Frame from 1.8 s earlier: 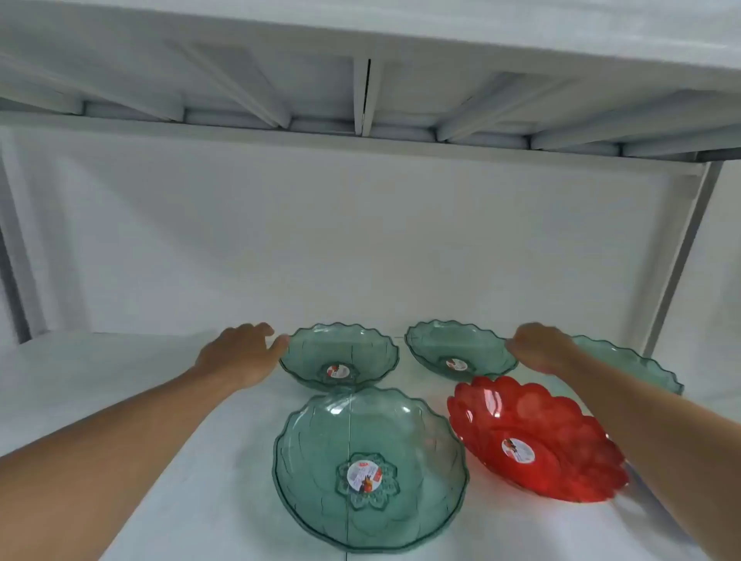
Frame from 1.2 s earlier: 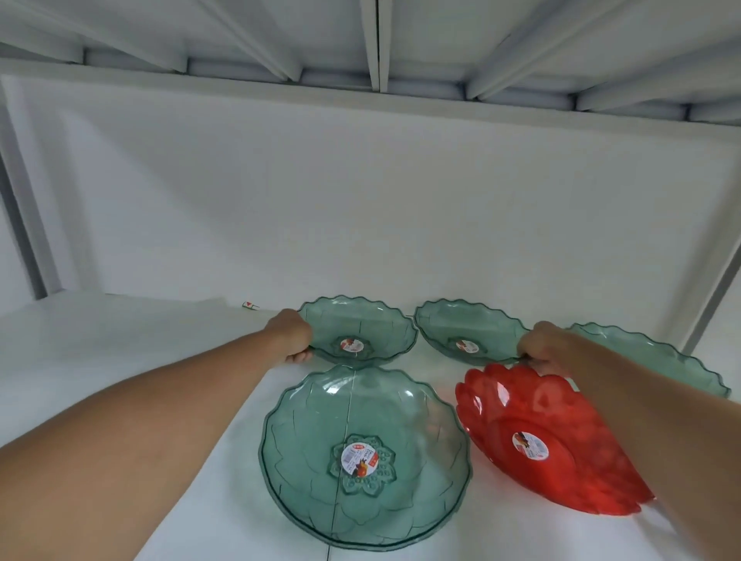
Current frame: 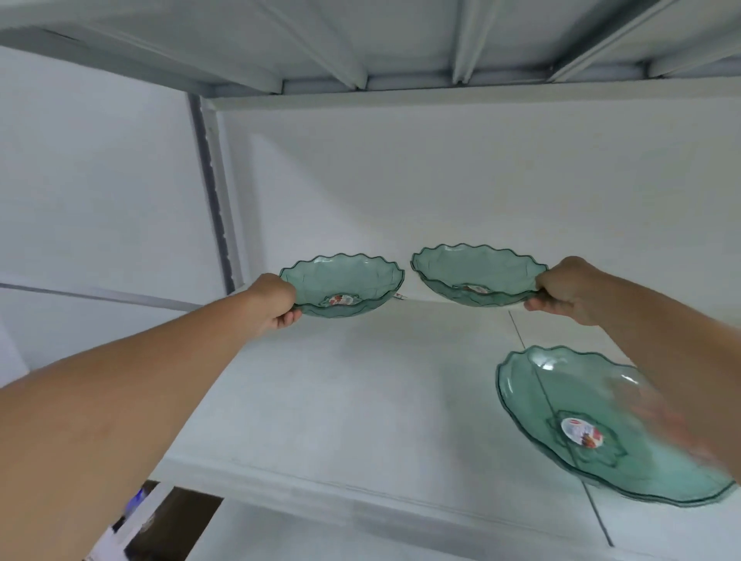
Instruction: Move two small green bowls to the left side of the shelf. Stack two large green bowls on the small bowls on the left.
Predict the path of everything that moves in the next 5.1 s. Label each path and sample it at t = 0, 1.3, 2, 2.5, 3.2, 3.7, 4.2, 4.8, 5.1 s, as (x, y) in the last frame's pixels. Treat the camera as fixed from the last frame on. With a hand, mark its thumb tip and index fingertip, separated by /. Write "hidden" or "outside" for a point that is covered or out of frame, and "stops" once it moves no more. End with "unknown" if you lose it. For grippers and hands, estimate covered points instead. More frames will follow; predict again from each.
small green scalloped bowl: (342, 285) (273, 291) (281, 294) stops
small green scalloped bowl: (478, 274) (393, 306) stops
large green scalloped bowl: (602, 426) (602, 426) (602, 426) (602, 426) (602, 426) (602, 426) (557, 393) (600, 336) (636, 328)
left hand: (289, 297)/(300, 305) (234, 303)/(244, 307) (301, 259)/(299, 240) (459, 294)/(457, 274) (562, 318)/(534, 301) (548, 331)/(506, 319) (511, 336)/(506, 347) (530, 317)/(527, 316) (564, 327)/(561, 329)
right hand: (538, 289)/(532, 284) (433, 323)/(431, 325) (450, 279)/(466, 266) (527, 311)/(543, 293) outside outside outside outside outside

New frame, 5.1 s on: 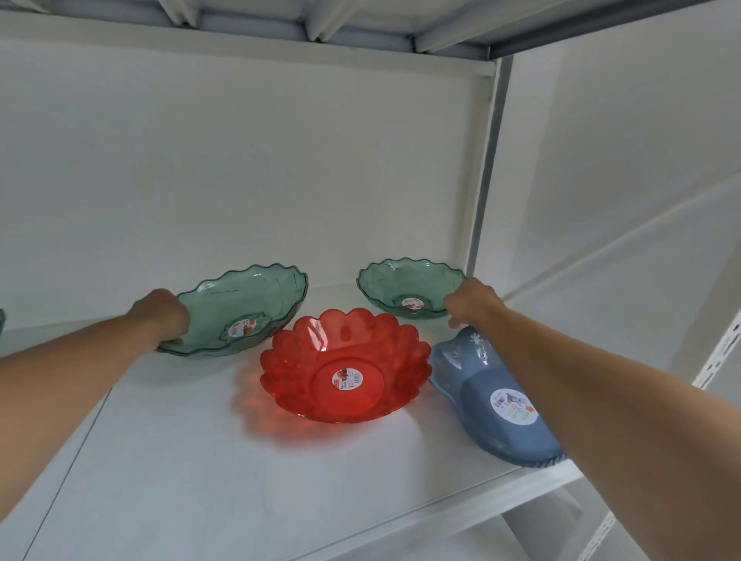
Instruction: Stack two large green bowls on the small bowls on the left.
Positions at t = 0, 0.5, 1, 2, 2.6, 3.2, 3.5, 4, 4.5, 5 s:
large green scalloped bowl: (236, 310) (229, 294) outside outside outside outside outside outside outside outside
large green scalloped bowl: (411, 288) (390, 256) (219, 292) outside outside outside outside outside outside outside
left hand: (176, 325)/(175, 328) (154, 294)/(154, 295) outside outside outside outside outside outside outside outside
right hand: (456, 311)/(458, 311) (442, 279)/(441, 274) (262, 294)/(263, 299) outside outside outside outside outside outside outside

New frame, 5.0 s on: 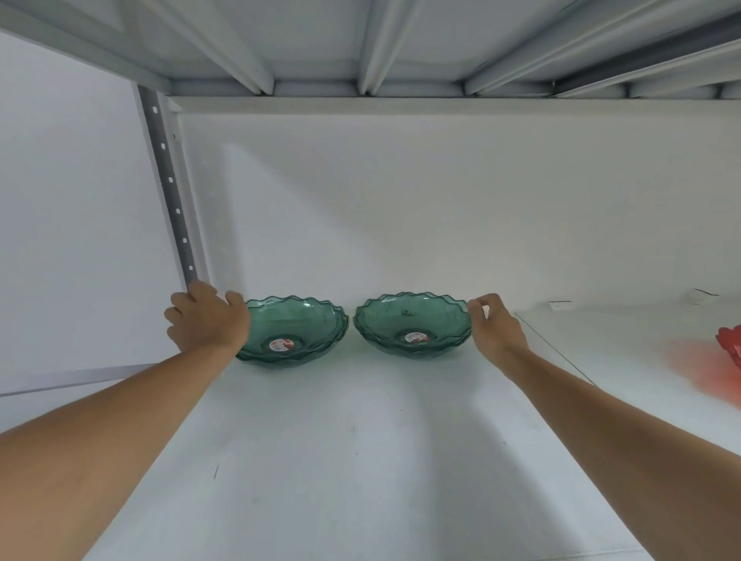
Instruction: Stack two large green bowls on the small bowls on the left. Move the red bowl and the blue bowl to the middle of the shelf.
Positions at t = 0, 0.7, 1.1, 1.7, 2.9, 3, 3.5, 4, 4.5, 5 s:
red scalloped bowl: (731, 345) (731, 345) (731, 345) (731, 345) outside outside (666, 369) (509, 439) (294, 467) (280, 455)
blue flower-patterned bowl: outside outside outside outside outside outside outside (729, 413) (524, 427) (477, 429)
left hand: (228, 297)/(210, 299) (565, 331)/(552, 332) (703, 350)/(680, 356) outside outside (740, 352)/outside (626, 394)/(647, 402) (429, 492)/(455, 493) (182, 530)/(207, 522) (184, 489)/(196, 489)
right hand: (475, 301)/(474, 310) (683, 368)/(665, 372) outside outside outside outside outside outside (598, 415)/(568, 422) (553, 414)/(525, 428)

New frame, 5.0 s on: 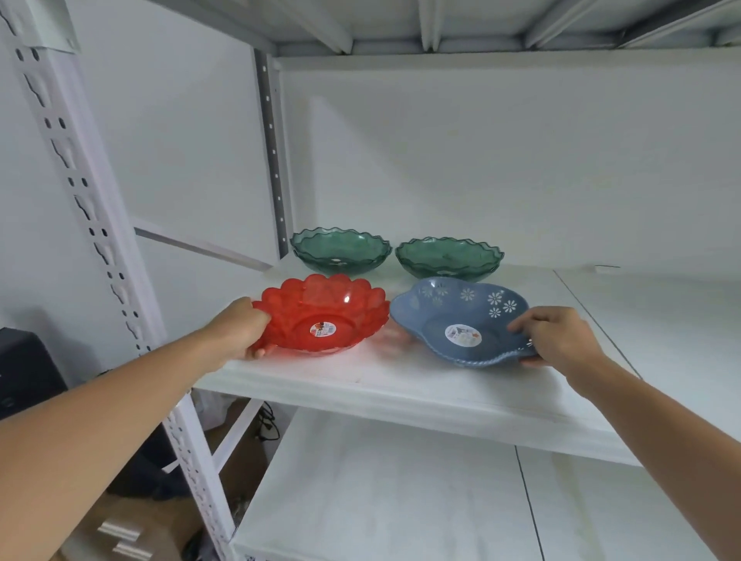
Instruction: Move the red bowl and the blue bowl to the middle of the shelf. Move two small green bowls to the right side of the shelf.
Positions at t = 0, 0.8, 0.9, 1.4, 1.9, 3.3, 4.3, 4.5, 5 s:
small green scalloped bowl: (340, 257) (340, 257) (340, 257) (340, 257) (340, 257) (413, 247) (552, 254) (586, 264) (660, 277)
small green scalloped bowl: (449, 263) (449, 263) (449, 263) (449, 263) (449, 263) (523, 273) (692, 291) (712, 297) outside
large green scalloped bowl: (340, 248) (340, 248) (340, 248) (340, 248) (340, 248) (415, 237) (554, 243) (586, 253) (661, 266)
large green scalloped bowl: (449, 254) (449, 254) (449, 254) (449, 254) (449, 254) (524, 263) (692, 281) (709, 286) outside
blue flower-patterned bowl: (463, 322) (477, 337) stops
left hand: (262, 321)/(268, 326) (270, 243)/(265, 273) (274, 237)/(267, 269) (304, 218)/(296, 227) (305, 222)/(294, 223) (370, 237)/(379, 221) (507, 244)/(516, 233) (541, 255)/(546, 242) (619, 267)/(617, 253)
right hand: (538, 331)/(508, 334) (528, 286)/(514, 290) (524, 271)/(511, 270) (466, 243)/(459, 249) (484, 246)/(477, 245) (576, 263)/(565, 262) outside outside outside

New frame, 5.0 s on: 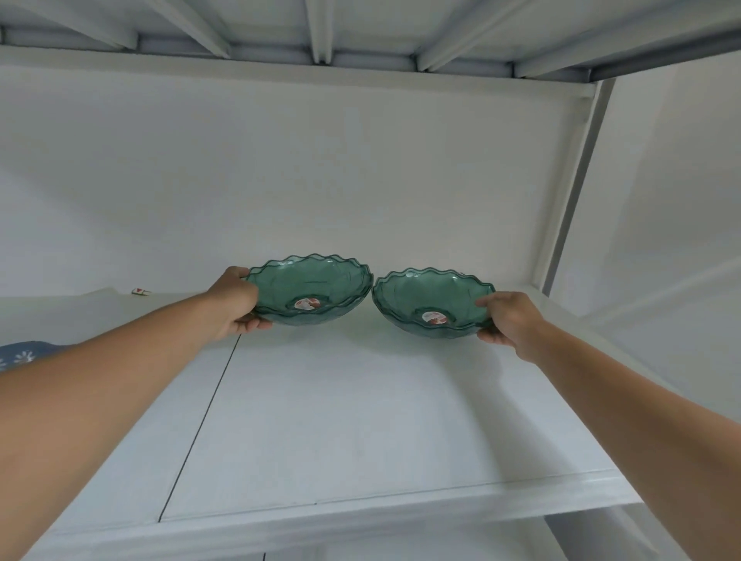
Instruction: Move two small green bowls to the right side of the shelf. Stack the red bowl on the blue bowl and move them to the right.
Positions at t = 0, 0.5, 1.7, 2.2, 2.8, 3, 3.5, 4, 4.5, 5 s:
small green scalloped bowl: (309, 297) (349, 301) stops
small green scalloped bowl: (433, 310) (471, 308) (468, 299) stops
large green scalloped bowl: (309, 286) (349, 291) stops
large green scalloped bowl: (433, 300) (470, 299) (468, 289) stops
red scalloped bowl: outside outside outside outside outside outside outside outside outside (150, 390)
blue flower-patterned bowl: (25, 354) (25, 354) (25, 354) (25, 354) (25, 354) (25, 354) (25, 354) (27, 403) (131, 410) (380, 445)
left hand: (250, 293)/(257, 277) (301, 301)/(302, 287) (261, 261)/(248, 255) (172, 301)/(177, 293) outside outside outside outside outside (71, 372)/(114, 343)
right hand: (484, 304)/(476, 304) (515, 304)/(511, 305) (515, 268)/(508, 264) (365, 309)/(356, 323) (94, 350)/(126, 332) (37, 358)/(75, 342) (59, 365)/(75, 376) (102, 387)/(81, 381) (214, 415)/(216, 367) (495, 463)/(472, 395)

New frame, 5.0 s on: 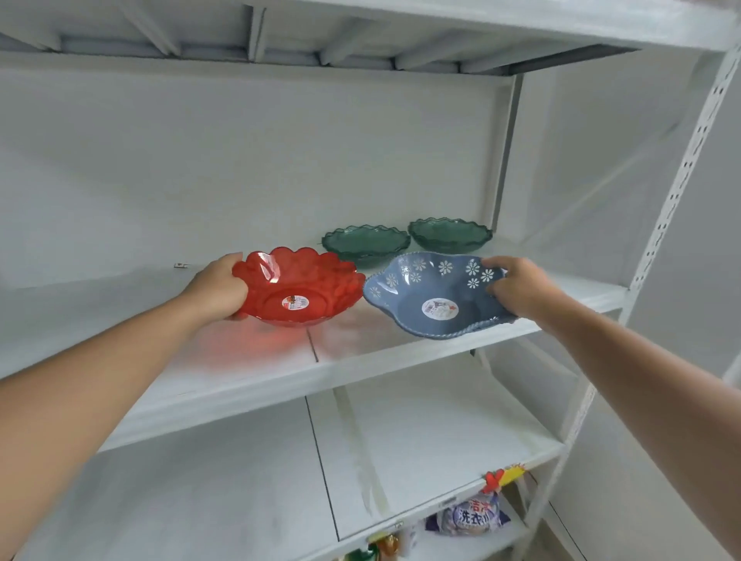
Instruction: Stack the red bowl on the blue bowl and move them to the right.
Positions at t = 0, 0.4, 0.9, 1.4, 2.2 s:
red scalloped bowl: (296, 287) (364, 278) (391, 281) (390, 281) (496, 254)
blue flower-patterned bowl: (439, 295) (484, 278) (504, 269) (498, 274) (506, 286)
left hand: (237, 285)/(257, 266) (314, 278)/(329, 265) (347, 287)/(350, 268) (350, 294)/(339, 267) (459, 253)/(465, 245)
right hand: (500, 291)/(479, 267) (536, 280)/(516, 262) (544, 268)/(525, 254) (530, 270)/(512, 258) (541, 233)/(539, 257)

